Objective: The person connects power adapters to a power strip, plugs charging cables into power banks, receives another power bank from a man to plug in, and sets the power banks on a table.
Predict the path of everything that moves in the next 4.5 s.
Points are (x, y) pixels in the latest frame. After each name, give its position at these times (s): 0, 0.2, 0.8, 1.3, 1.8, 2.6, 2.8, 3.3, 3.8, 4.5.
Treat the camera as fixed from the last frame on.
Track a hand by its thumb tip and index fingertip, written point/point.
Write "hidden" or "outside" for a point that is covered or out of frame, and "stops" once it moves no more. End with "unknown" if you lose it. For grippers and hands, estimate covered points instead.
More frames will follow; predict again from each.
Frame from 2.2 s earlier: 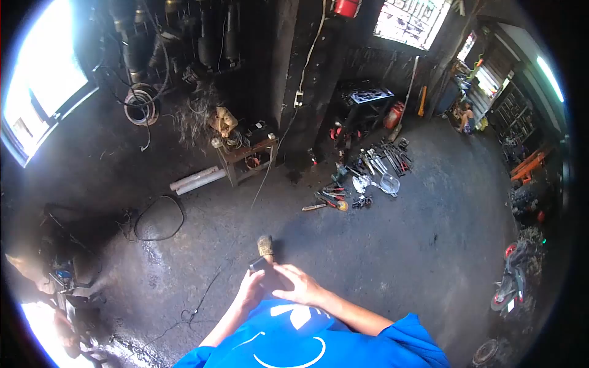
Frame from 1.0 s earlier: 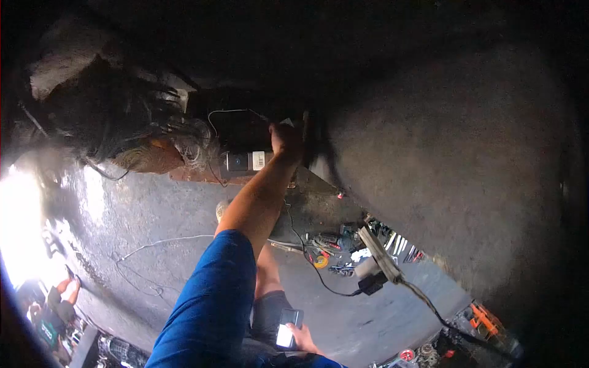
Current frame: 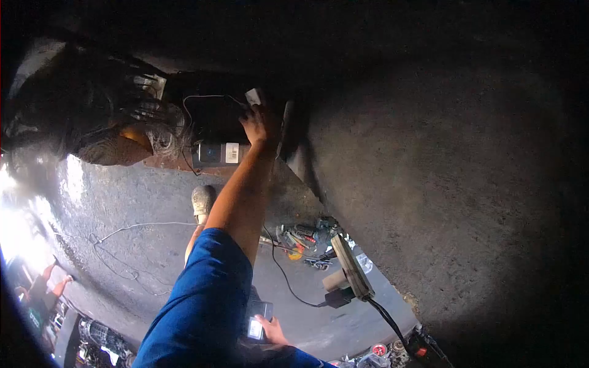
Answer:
black power bank with white label: (260, 321) (259, 321) (263, 319) (267, 316) (267, 315) (265, 315) (264, 314) (262, 314) (255, 317) (285, 301)
large white power adapter: (255, 97) (258, 95) (277, 117) hidden hidden hidden hidden hidden (286, 135) (257, 263)
left hand: (269, 114)/(261, 102) (274, 118)/(266, 104) (284, 122)/(282, 119) (289, 134)/(285, 111) (290, 130)/(281, 113) (292, 132)/(287, 119) (288, 140)/(286, 122) (293, 127)/(288, 123) (284, 142)/(285, 122) (226, 260)/(253, 243)
right hand: (256, 317)/(255, 319) (256, 317)/(255, 319) (260, 314)/(258, 317) (263, 312)/(260, 314) (265, 310)/(261, 311) (264, 309)/(260, 311) (264, 309)/(260, 310) (262, 310)/(260, 310) (251, 320)/(251, 314) (303, 309)/(265, 277)

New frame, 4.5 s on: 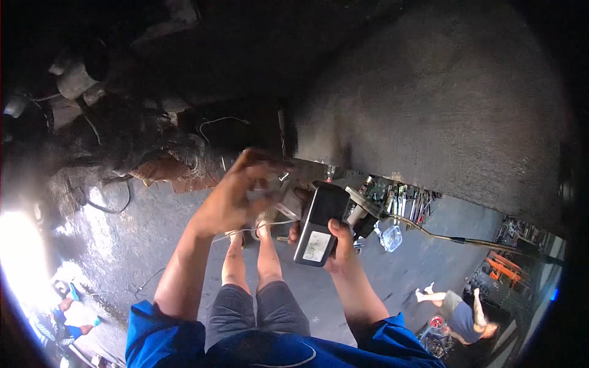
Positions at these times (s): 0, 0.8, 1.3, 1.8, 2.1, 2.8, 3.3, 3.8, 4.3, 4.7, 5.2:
black power bank with white label: (321, 224) (306, 246) (303, 263) (309, 289) (381, 266) (372, 254) (370, 231) (362, 228) (343, 245) (341, 245) hidden
large white power adapter: (293, 201) (289, 203) (296, 220) (290, 237) (334, 222) (295, 213) (311, 217) (325, 222) (268, 206) (290, 227) (323, 235)
white charging cable: hidden (262, 193) (262, 193) (252, 206) (267, 203) (267, 194) (276, 207) (264, 212) (260, 188) (261, 203) (262, 212)
white power strip: (364, 202) (364, 202) (364, 202) (364, 202) (364, 202) (376, 205) (383, 199) (373, 203) (353, 221) (355, 220) (341, 225)
left hand: (271, 205)/(286, 183) (264, 229)/(262, 219) (269, 240)/(264, 233) (282, 247)/(283, 229) (320, 230)/(315, 211) (298, 224)/(286, 194) (343, 223)/(340, 204) (326, 233)/(319, 218) (271, 206)/(268, 201) (288, 236)/(282, 211) (319, 248)/(312, 215)
right hand: (336, 222)/(302, 215) (324, 252)/(299, 204) (292, 281)/(292, 229) (294, 306)/(305, 259) (384, 272)/(389, 247) (384, 236)/(380, 225) (380, 214)/(387, 201) (364, 215)/(373, 204) (350, 228)/(354, 219) (362, 227)/(352, 217) (350, 228)/(346, 213)

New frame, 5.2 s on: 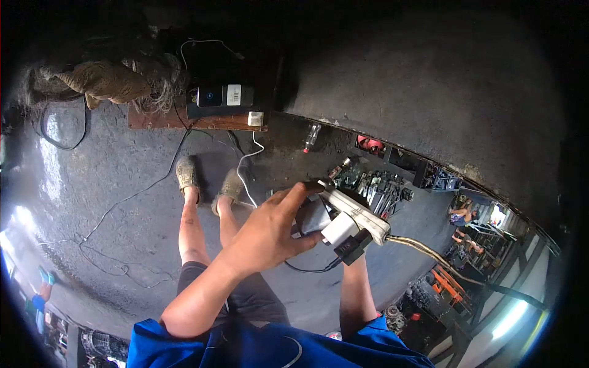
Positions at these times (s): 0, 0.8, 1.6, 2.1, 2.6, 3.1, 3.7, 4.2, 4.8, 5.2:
black power bank with white label: hidden hidden hidden hidden hidden (326, 252) (299, 248) (219, 330) (202, 324) (259, 272)
large white power adapter: (314, 217) (323, 210) (326, 228) (384, 170) stops
white charging cable: (240, 170) (237, 168) (245, 174) (245, 174) (268, 208) (314, 160) (263, 330) (117, 348) (116, 340) (156, 208)
white power strip: (356, 213) (355, 209) (359, 224) (358, 218) (357, 222) (405, 166) stops
left hand: (312, 237)/(312, 190) (320, 224)/(322, 175) (308, 246)/(322, 197) (278, 137)/(279, 125) (281, 89)/(275, 84) (291, 85)/(302, 81) (236, 283)/(227, 267) (167, 325)/(167, 321) (175, 327)/(178, 326) (182, 249)/(173, 206)
right hand: (347, 215)/(343, 194) (340, 219)/(337, 201) (317, 253)/(333, 215) (321, 237)/(339, 211) (322, 241)/(338, 218) (329, 243)/(345, 228) (342, 221)/(311, 211) (209, 325)/(213, 305) (201, 319)/(172, 292) (269, 249)/(260, 197)

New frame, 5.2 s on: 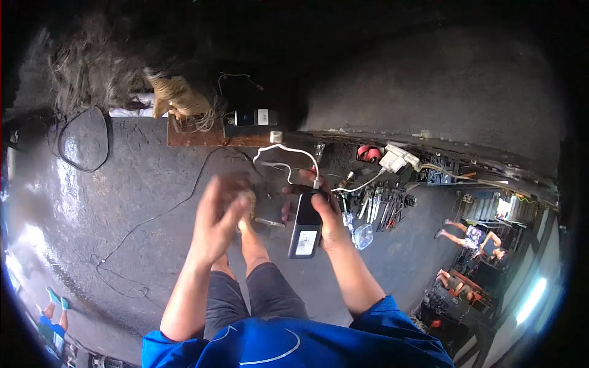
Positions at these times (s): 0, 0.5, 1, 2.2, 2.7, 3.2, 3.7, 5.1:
black power bank with white label: (307, 224) (332, 196) (338, 216) (347, 198) (343, 205) (342, 203) (336, 203) (259, 95)
white charging cable: (276, 147) (315, 159) (313, 203) (350, 122) (339, 127) (334, 123) (338, 175) (304, 147)
left hand: (255, 207)/(246, 180) (318, 228)/(305, 184) (322, 223)/(322, 190) (335, 214)/(326, 170) (334, 221)/(323, 178) (334, 220)/(321, 175) (329, 223)/(321, 184) (270, 101)/(270, 84)
right hand: (316, 199)/(302, 175) (359, 190)/(343, 186) (364, 224)/(357, 209) (281, 296)/(279, 295) (276, 307)/(271, 308) (274, 306)/(269, 307) (279, 306)/(273, 306) (303, 268)/(300, 266)

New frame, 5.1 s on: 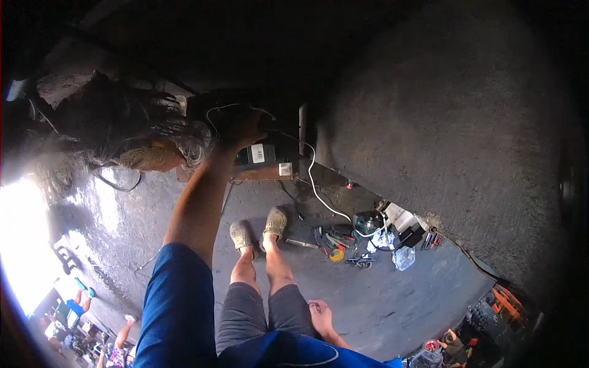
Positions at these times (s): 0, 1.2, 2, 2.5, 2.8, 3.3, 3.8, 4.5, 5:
black power bank with white label: (250, 129) (223, 138) hidden hidden hidden hidden hidden hidden hidden
white charging cable: (312, 182) (323, 199) stops
roll of clear stretch film: (156, 143) (156, 143) (156, 143) (156, 143) (156, 143) (157, 141) (149, 162) (69, 330) hidden
left hand: (268, 131)/(266, 111) (199, 192)/(196, 175) (152, 344)/(153, 342) (173, 353)/(175, 351) (165, 319)/(165, 313) (207, 291)/(204, 291) (187, 291)/(190, 295) (95, 339)/(82, 331) (61, 348)/(62, 349)
right hand: (312, 305)/(310, 302) (305, 310)/(306, 306) (278, 354)/(279, 353) (248, 325)/(255, 324) (148, 214)/(152, 210) (165, 143)/(165, 128) (161, 163)/(155, 149) (81, 337)/(74, 322) (58, 340)/(60, 339)

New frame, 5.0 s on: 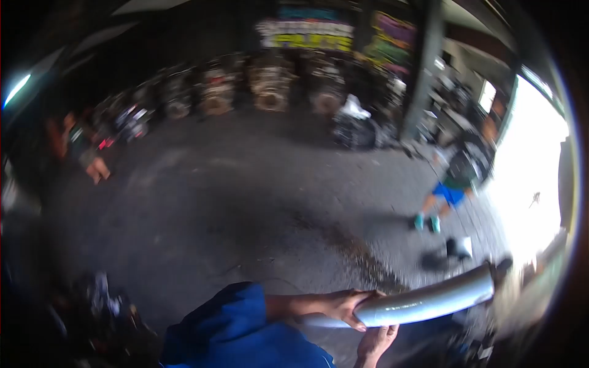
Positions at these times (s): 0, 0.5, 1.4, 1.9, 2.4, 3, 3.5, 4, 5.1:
roll of clear stretch film: (400, 305) (469, 241) (492, 212) (476, 247) (298, 360) outside (140, 367) (94, 330) (119, 353)
black power bank: hidden hidden hidden hidden (58, 265) (58, 265) (58, 265) (59, 212) (52, 233)
left hand: (362, 330)/(389, 299) (458, 266)/(460, 239) (486, 240)/(473, 232) (460, 284)/(449, 269) outside outside outside (100, 335)/(103, 340) (127, 362)/(130, 365)
right hand: (387, 321)/(390, 311) (465, 245)/(461, 242) (496, 238)/(491, 241) (481, 227)/(475, 226) (332, 301)/(332, 301) (111, 285)/(108, 280) (96, 250)/(97, 238) (88, 225)/(98, 219) (82, 226)/(85, 232)

